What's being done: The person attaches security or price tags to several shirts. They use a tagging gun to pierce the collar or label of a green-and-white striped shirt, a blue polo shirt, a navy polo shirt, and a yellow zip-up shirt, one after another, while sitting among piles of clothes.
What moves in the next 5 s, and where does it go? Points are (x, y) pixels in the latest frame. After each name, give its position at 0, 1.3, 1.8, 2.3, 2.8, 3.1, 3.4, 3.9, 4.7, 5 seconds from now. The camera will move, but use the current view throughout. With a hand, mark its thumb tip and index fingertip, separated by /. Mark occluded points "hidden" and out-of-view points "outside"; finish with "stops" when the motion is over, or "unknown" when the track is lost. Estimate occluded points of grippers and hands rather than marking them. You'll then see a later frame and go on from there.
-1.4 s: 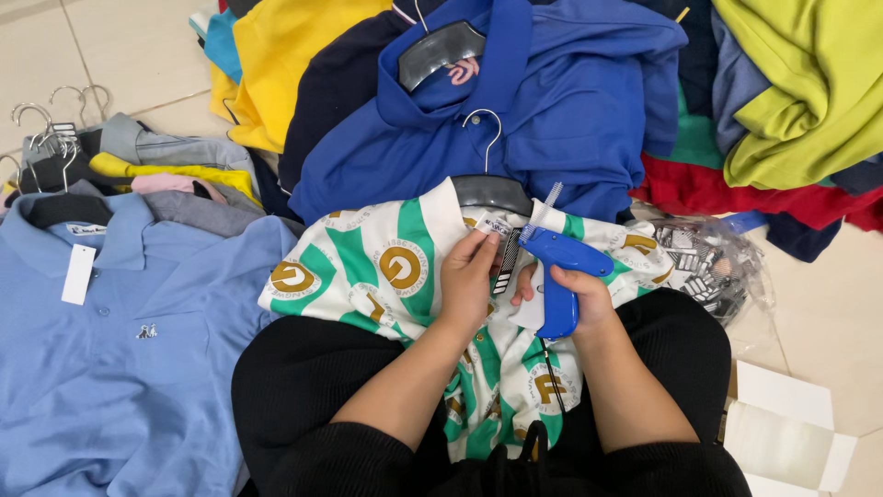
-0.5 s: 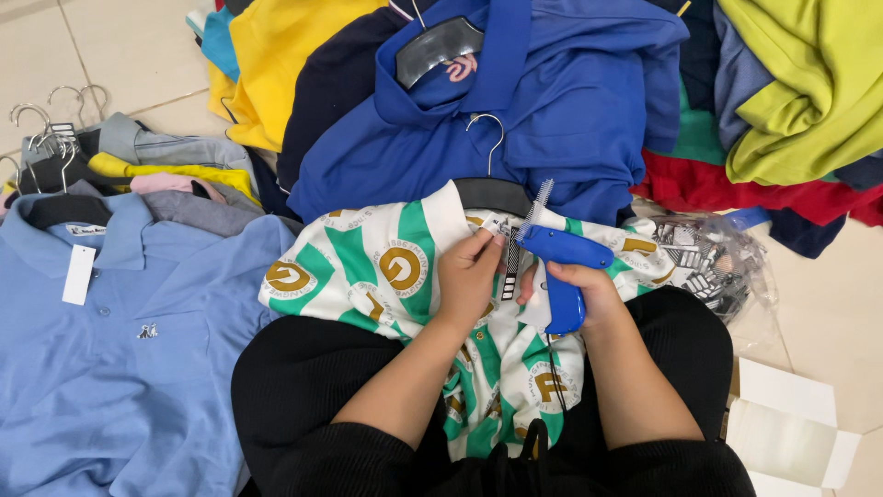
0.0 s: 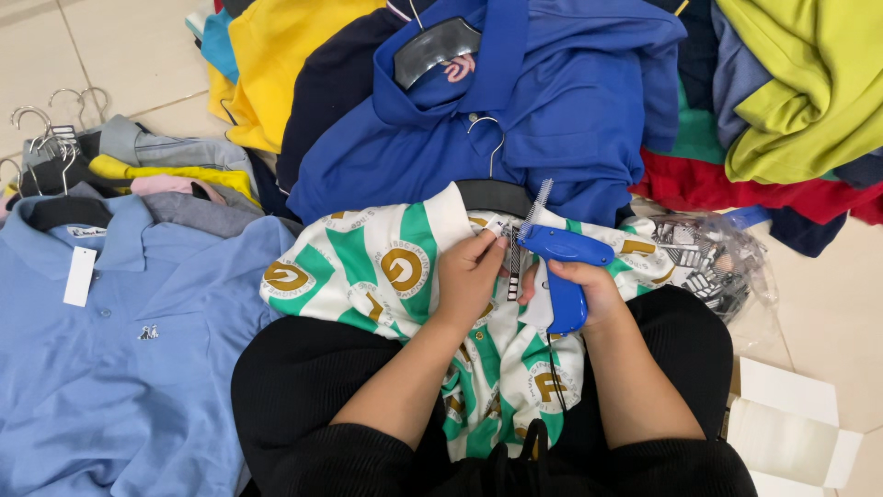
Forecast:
blue tagging gun: (564, 264) (571, 264) (567, 266) (560, 266) (562, 264) (560, 266) (558, 263) (557, 262) (564, 262) (591, 268)
left hand: (500, 241)/(500, 226) (500, 243)/(505, 237) (501, 248)/(505, 243) (503, 250)/(508, 249) (504, 253)/(505, 244) (503, 258)/(503, 250) (508, 257)/(507, 247) (506, 258)/(506, 243) (500, 242)/(506, 238) (492, 233)/(497, 231)
right hand: (545, 260)/(523, 265) (570, 259)/(525, 255) (565, 263)/(534, 286) (554, 265)/(528, 285) (543, 275)/(538, 266) (538, 275)/(536, 274) (541, 265)/(531, 274) (543, 253)/(536, 271) (552, 264)/(538, 263) (583, 261)/(555, 278)

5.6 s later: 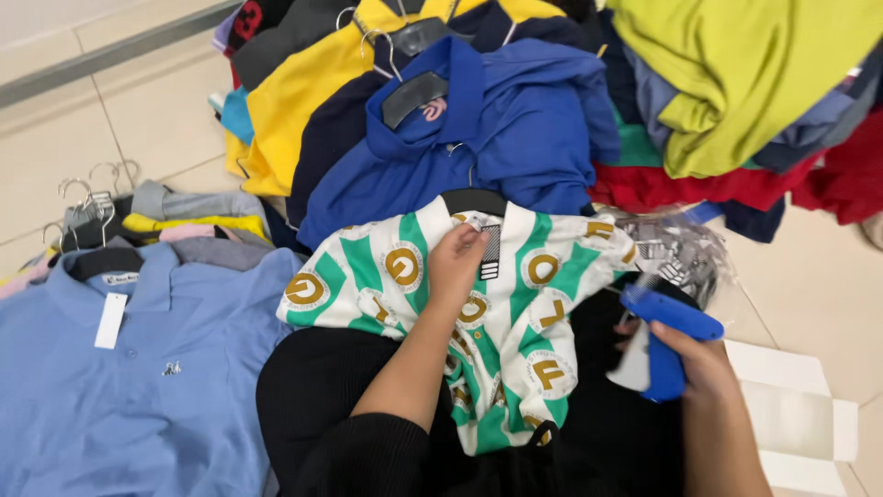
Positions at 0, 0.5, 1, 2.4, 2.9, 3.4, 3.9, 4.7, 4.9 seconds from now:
green-and-white striped shirt: (486, 331) (487, 344) (473, 333) (484, 286) (500, 302) (514, 320) (510, 318) (473, 285) (398, 273)
blue tagging gun: (665, 335) (677, 383) (686, 378) stops
black-and-white patterned tag: (490, 251) (498, 231) (491, 227) (113, 284) stops
left hand: (485, 235)/(475, 228) (475, 256)/(468, 252) (471, 254)/(457, 226) (403, 274)/(368, 288) (456, 384)/(446, 366) (436, 392)/(435, 381) (498, 461)/(495, 405) (469, 424)/(478, 385) (359, 470)/(375, 392)
right hand: (654, 328)/(635, 311) (687, 358)/(738, 350) (503, 250)/(509, 226) (565, 319)/(581, 327) (542, 386)/(537, 364) (553, 417)/(545, 389) (532, 448)/(545, 452) (567, 126)/(591, 121) (550, 101)/(565, 106)

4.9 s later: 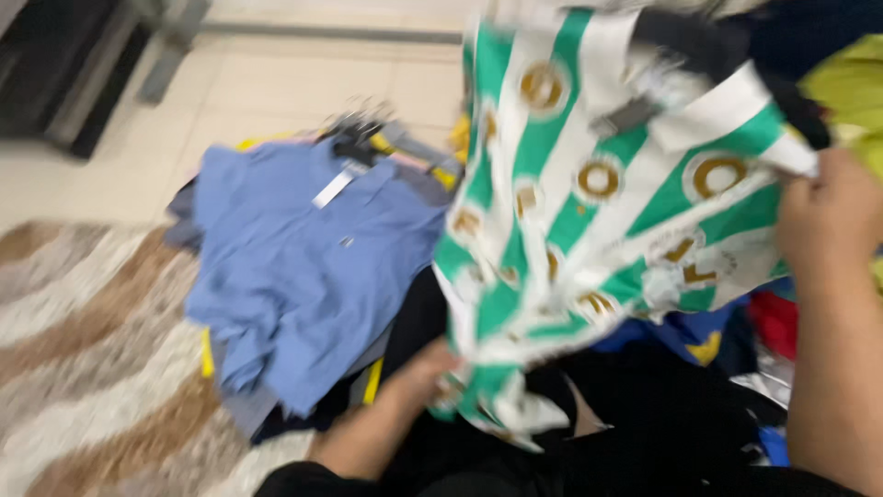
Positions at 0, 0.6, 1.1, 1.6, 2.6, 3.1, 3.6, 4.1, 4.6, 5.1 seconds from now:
green-and-white striped shirt: (586, 242) (318, 240) (329, 244) stops
royal blue polo shirt: (669, 331) (669, 331) (639, 237) (639, 243) (653, 318) (658, 324) (689, 357) (646, 355) (641, 337) (639, 331)
blue tagging gun: (773, 445) (773, 445) (773, 445) (773, 445) (773, 445) (795, 484) outside outside (795, 494) (795, 490)
left hand: (465, 361)/(493, 327) (303, 334)/(277, 307) (448, 284)/(444, 261) (593, 286)/(586, 244) (584, 253)/(587, 232) (612, 245)/(617, 223) (622, 294)/(635, 253) (635, 313)/(645, 307) (652, 275)/(657, 246) (653, 283)/(656, 275)
right hand: (798, 176)/(808, 186) (460, 196)/(464, 178) (637, 260)/(648, 252) (706, 268)/(709, 225) (660, 427)/(678, 412) (749, 493)/outside outside outside outside (744, 490)/outside

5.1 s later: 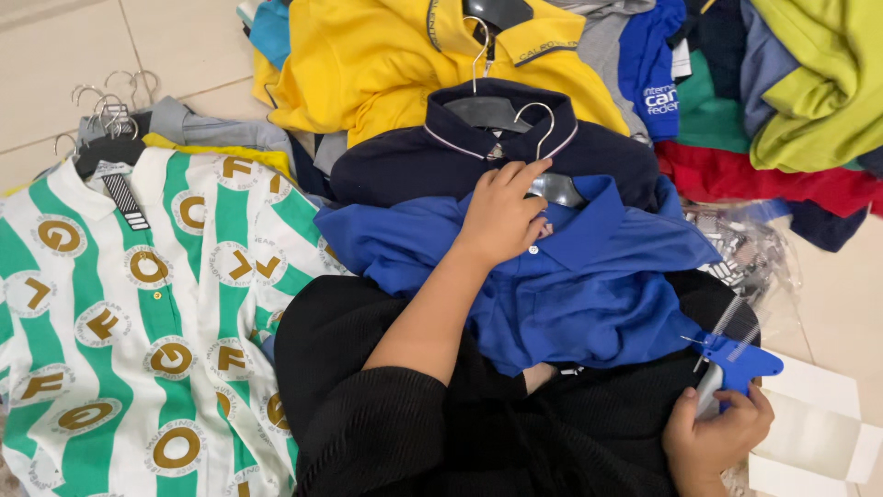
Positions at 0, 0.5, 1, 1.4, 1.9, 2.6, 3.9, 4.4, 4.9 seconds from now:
royal blue polo shirt: (545, 290) (563, 288) (558, 281) (550, 283) (568, 304) (496, 302) (496, 302) (496, 302) (507, 280)
blue tagging gun: (737, 369) (731, 376) (721, 377) (721, 377) (721, 377) (723, 382) (606, 311) (593, 276) (599, 267)
black-and-white patterned tag: hidden hidden (765, 322) (741, 295) (800, 370) (541, 273) (565, 304) (542, 265) (543, 257)
left hand: (540, 222)/(541, 210) (558, 239)/(559, 235) (547, 242)/(550, 239) (537, 249)/(543, 237) (543, 258)/(552, 251) (553, 288)/(552, 281) (558, 317)/(565, 300) (544, 279)/(544, 264) (528, 221)/(529, 228)
right hand: (693, 393)/(723, 395) (700, 407)/(727, 405) (786, 324)/(775, 315) (731, 303)/(735, 305) (817, 392)/(836, 391) (739, 404)/(810, 427) (600, 347)/(616, 339) (587, 275)/(563, 285) (606, 247)/(565, 261)

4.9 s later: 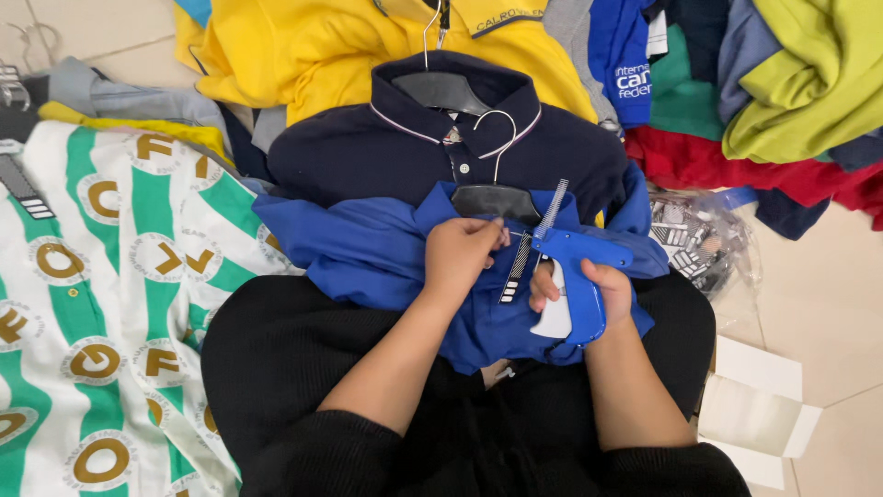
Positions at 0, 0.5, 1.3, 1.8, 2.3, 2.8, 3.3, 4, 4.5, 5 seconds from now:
royal blue polo shirt: (476, 290) (474, 284) (470, 282) (470, 283) (469, 283) (470, 287) (470, 286) (469, 289) (478, 293) (497, 319)
blue tagging gun: (575, 272) (570, 262) (561, 253) (559, 252) (559, 252) (556, 254) (541, 249) (543, 249) (596, 304) (709, 408)
black-and-white patterned tag: (516, 268) (511, 259) (502, 250) (502, 252) (500, 253) (499, 265) (493, 258) (492, 257) (489, 251) (506, 264)
left hand: (500, 224)/(502, 230) (493, 223)/(501, 223) (491, 224)/(498, 226) (491, 224)/(498, 225) (493, 222)/(497, 223) (499, 228)/(505, 227) (497, 223)/(502, 222) (497, 223)/(501, 221) (496, 222)/(502, 214) (516, 259)/(497, 241)
right hand: (585, 261)/(539, 274) (577, 251)/(541, 280) (565, 244)/(533, 269) (564, 244)/(533, 271) (563, 245)/(533, 271) (550, 246)/(517, 262) (531, 241)/(511, 257) (537, 235)/(515, 255) (594, 289)/(562, 300) (691, 392)/(740, 385)

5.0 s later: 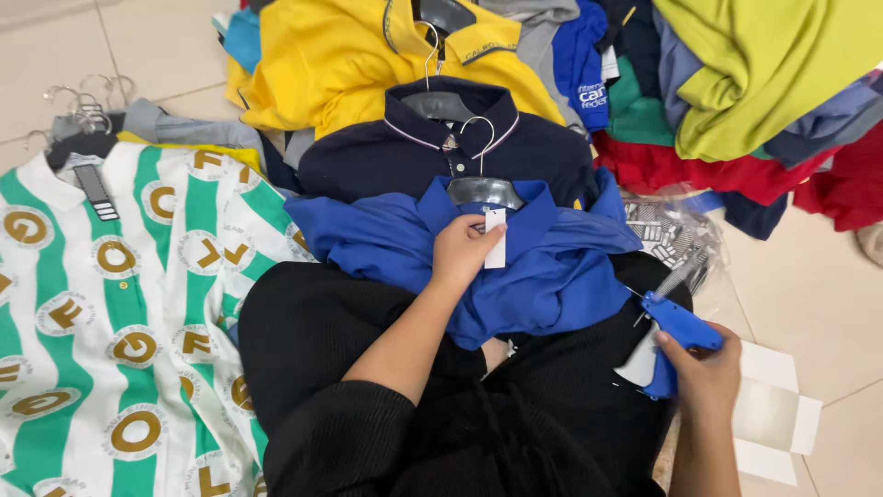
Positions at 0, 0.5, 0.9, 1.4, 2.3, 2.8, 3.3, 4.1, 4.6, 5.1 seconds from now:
royal blue polo shirt: (490, 279) (483, 276) (482, 269) (497, 209) (570, 150) (351, 261) (157, 370) (71, 387) stops
navy polo shirt: (444, 159) (444, 159) (444, 159) (444, 159) (444, 159) (444, 159) (444, 159) (462, 212) (455, 215) (465, 261)
blue tagging gun: (673, 338) (677, 382) stops
black-and-white patterned tag: (495, 239) (473, 282) (473, 286) outside stops
left hand: (502, 227)/(487, 220) (464, 255)/(463, 268) (451, 276)/(440, 260) (412, 241)/(342, 228) (470, 340)/(456, 322) (171, 473)/(87, 475) outside (252, 345)/(254, 329) (387, 294)/(388, 273) (394, 297)/(388, 260)
right hand: (660, 334)/(703, 328) (595, 288)/(634, 274) (563, 225)/(567, 221) (702, 93)/(727, 88) (763, 19)/(800, 81) (564, 41)/(601, 75) (207, 101)/(282, 111) (407, 200)/(423, 186) (500, 158)/(512, 147) (589, 232)/(600, 213)

